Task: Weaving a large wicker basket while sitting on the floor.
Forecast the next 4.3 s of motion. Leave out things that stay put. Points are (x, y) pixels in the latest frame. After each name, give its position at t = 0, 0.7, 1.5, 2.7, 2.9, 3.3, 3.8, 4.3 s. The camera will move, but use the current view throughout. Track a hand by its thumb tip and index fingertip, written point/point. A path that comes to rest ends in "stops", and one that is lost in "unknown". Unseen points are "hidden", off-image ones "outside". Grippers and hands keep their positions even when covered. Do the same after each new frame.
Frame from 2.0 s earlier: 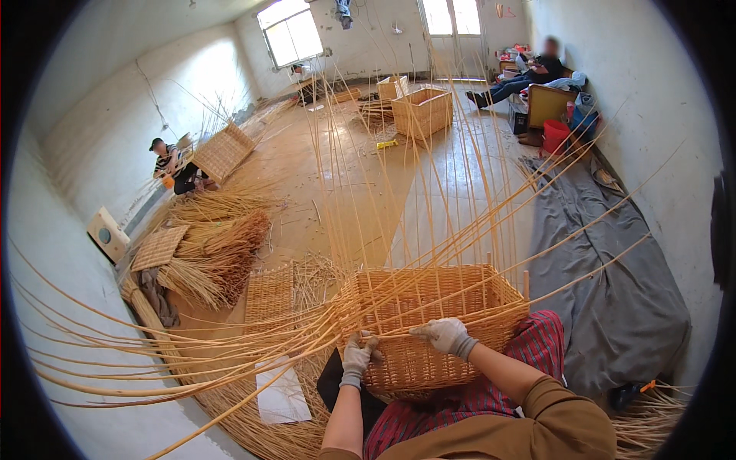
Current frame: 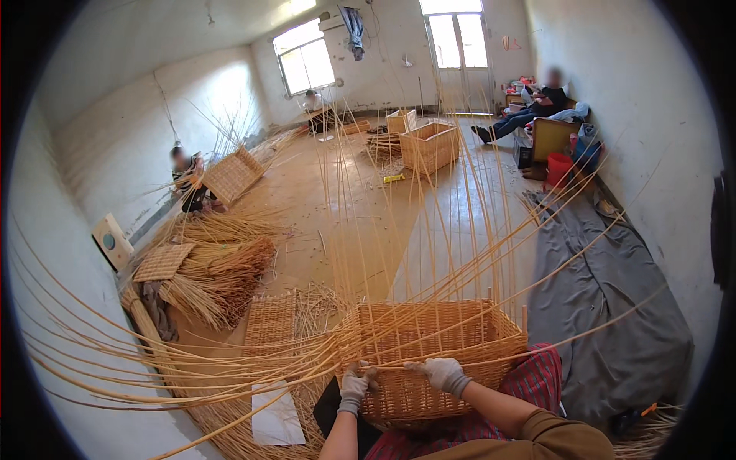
left hand: (375, 368)/(367, 364) (377, 369)/(370, 364) (383, 363)/(378, 364) (375, 360)/(366, 357) (368, 364)/(368, 362) (374, 363)/(371, 371) (385, 358)/(370, 363) (405, 352)/(399, 356)
right hand: (431, 373)/(406, 362) (434, 372)/(408, 362) (402, 349)/(401, 343) (425, 377)/(425, 375) (432, 353)/(436, 347) (376, 304)/(366, 285) (444, 345)/(440, 342) (460, 335)/(465, 331)

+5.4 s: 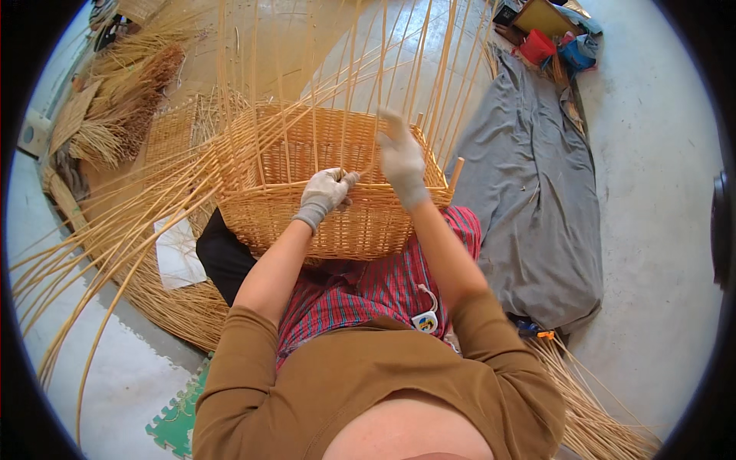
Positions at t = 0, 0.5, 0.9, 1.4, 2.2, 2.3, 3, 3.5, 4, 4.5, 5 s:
large unfinished wicker basket: (333, 184) (333, 186) (325, 183) (325, 188) (325, 176) (326, 173) (326, 173) (325, 178) (319, 183) stops
left hand: (359, 176)/(352, 185) (348, 168)/(345, 160) (405, 175)/(396, 179) (397, 177)/(386, 188) (414, 198)/(420, 166) (413, 205)/(418, 172) (262, 208)/(228, 197) (260, 199)/(228, 190) (247, 205)/(219, 191) (193, 206)/(199, 203) (173, 145)/(168, 125)
right hand: (389, 137)/(398, 118) (436, 183)/(432, 182) (456, 191)/(464, 185) (462, 183)/(467, 172) (477, 130)/(487, 127) (478, 135)/(487, 135) (402, 192)/(414, 160) (402, 181)/(413, 151) (401, 180)/(410, 147) (220, 268)/(202, 246) (220, 291)/(226, 284)

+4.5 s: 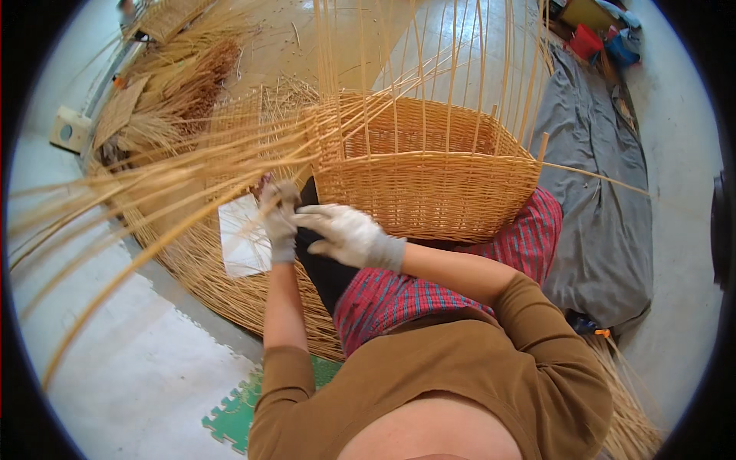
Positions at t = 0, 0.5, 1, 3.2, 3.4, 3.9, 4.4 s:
left hand: (288, 183)/(292, 181) (280, 116)/(272, 95) (314, 139)/(295, 125) (378, 130)/(369, 126) (434, 142)/(422, 147) (430, 144)/(425, 145) (485, 148)/(472, 161)
right hand: (322, 246)/(305, 223) (326, 269)/(332, 262) (430, 142)/(427, 138) (479, 138)/(471, 137) (486, 161)/(496, 159) (513, 154)/(515, 144) (502, 106)/(506, 79)

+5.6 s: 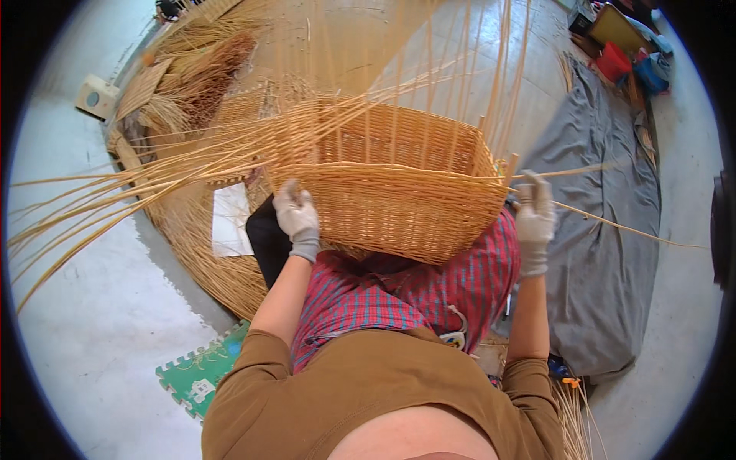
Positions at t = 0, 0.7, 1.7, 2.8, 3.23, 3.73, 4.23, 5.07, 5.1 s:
large unfinished wicker basket: (389, 179) (384, 178) (369, 176) (382, 173) (394, 182) (384, 178) (383, 175) (387, 179) (389, 178)
left hand: (307, 190)/(293, 183) (260, 178)/(261, 172) (279, 191)/(274, 168) (319, 139)/(303, 131) (367, 159)/(365, 162) (385, 147)/(379, 145) (420, 151)/(411, 153) (464, 170)/(458, 171) (468, 169)/(462, 167)
right hand: (521, 186)/(523, 177) (290, 120)/(339, 130) (336, 145)/(324, 154) (373, 162)/(369, 156) (391, 106)/(392, 78) (463, 181)/(466, 179) (487, 175)/(497, 161) (526, 210)/(538, 199) (523, 224)/(534, 215)

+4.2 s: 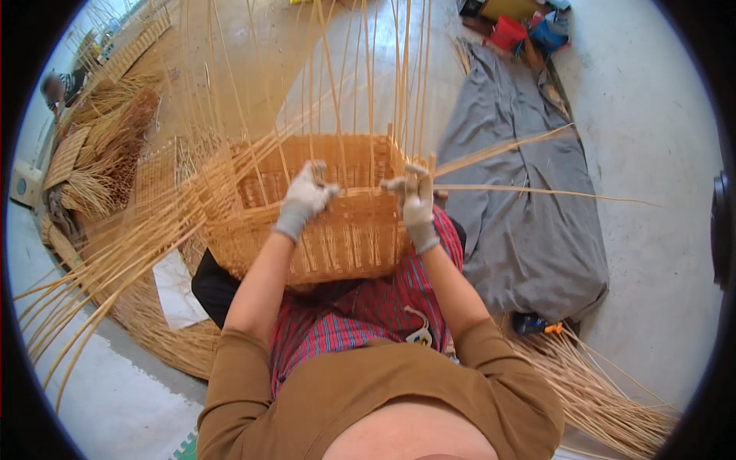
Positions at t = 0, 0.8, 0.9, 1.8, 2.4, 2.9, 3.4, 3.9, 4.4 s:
left hand: (338, 174)/(329, 179) (384, 180)/(378, 182) (387, 177)/(381, 177) (171, 235)/(170, 231) (210, 236)/(204, 227) (215, 262)/(208, 252) (137, 223)/(140, 205) (200, 236)/(192, 227) (238, 214)/(219, 217)
right hand: (406, 178)/(413, 162) (453, 198)/(461, 185) (453, 211)/(462, 199) (174, 331)/(163, 323) (163, 275)/(169, 262) (179, 292)/(182, 283) (229, 308)/(234, 312) (312, 186)/(310, 183) (230, 179)/(232, 178)

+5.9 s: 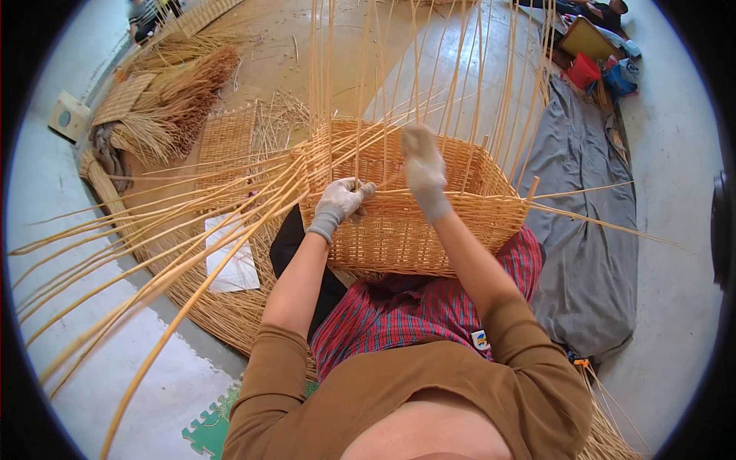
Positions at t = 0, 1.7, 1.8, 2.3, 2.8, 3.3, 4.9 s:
large unfinished wicker basket: (412, 198) (430, 202) (423, 202) (425, 206) (436, 206) (452, 206) (422, 214)
left hand: (375, 185)/(367, 193) (423, 143)/(403, 135) (448, 166)/(433, 162) (464, 189)/(455, 186) (489, 186)/(484, 186) (508, 211)/(520, 177) (288, 210)/(277, 199)
right hand: (407, 140)/(410, 125) (513, 198)/(511, 196) (515, 199)/(517, 199) (528, 192)/(537, 180) (548, 197)/(553, 192) (561, 184)/(561, 182) (369, 253)/(362, 240)

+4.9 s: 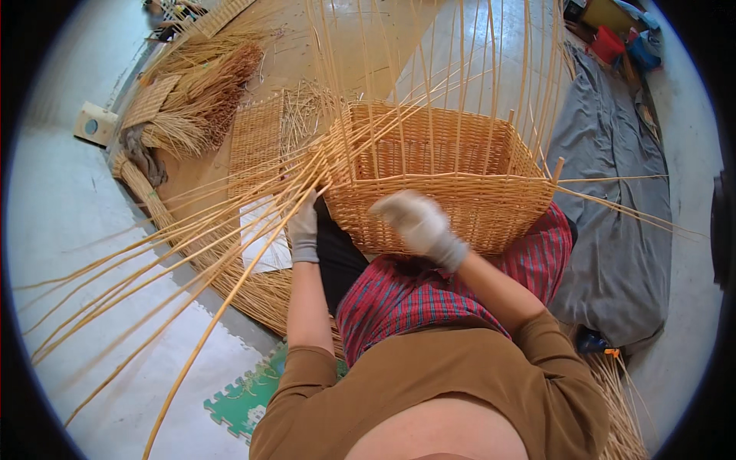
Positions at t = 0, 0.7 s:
left hand: (314, 190)/(303, 180) (278, 212)/(273, 197)
right hand: (386, 222)/(379, 211) (371, 177)/(364, 170)

